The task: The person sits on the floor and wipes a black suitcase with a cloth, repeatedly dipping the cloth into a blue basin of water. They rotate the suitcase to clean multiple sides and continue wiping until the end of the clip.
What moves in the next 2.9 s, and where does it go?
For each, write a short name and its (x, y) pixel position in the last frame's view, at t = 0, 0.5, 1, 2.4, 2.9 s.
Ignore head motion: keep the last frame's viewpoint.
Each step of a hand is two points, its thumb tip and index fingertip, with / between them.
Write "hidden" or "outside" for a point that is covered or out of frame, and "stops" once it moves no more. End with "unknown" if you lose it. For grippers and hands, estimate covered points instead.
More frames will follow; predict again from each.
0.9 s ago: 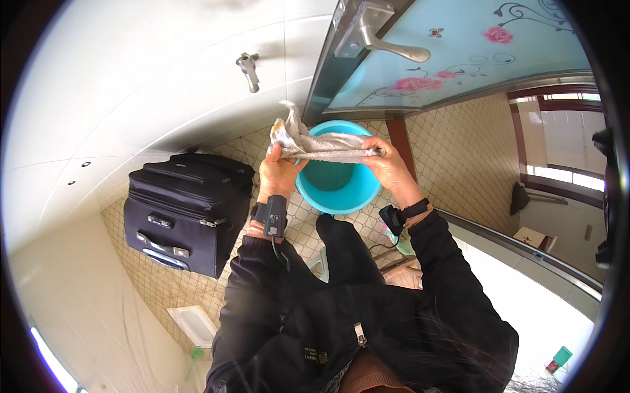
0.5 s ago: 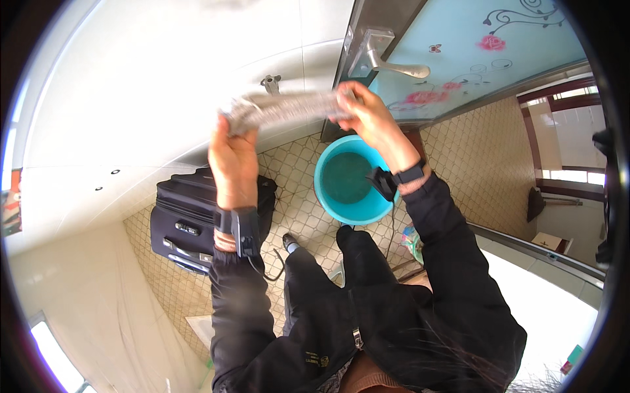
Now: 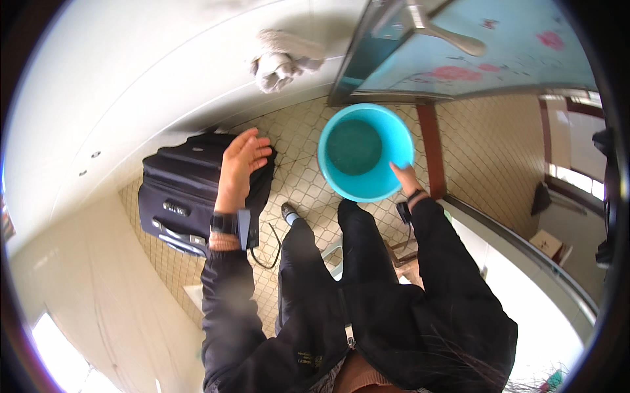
blue plastic basin: (365, 152) (362, 151) (339, 148) (384, 177) hidden
black suitcase: (192, 195) (192, 195) (193, 200) (424, 379) (536, 290)
left hand: (252, 138)/(256, 131) (180, 233)/(176, 228) (178, 243)/(181, 233) outside (522, 360)/(526, 365)
right hand: (388, 162)/(396, 161) (362, 195)/(364, 197) (329, 192)/(329, 190) (387, 245)/(374, 239) (467, 238)/(442, 225)

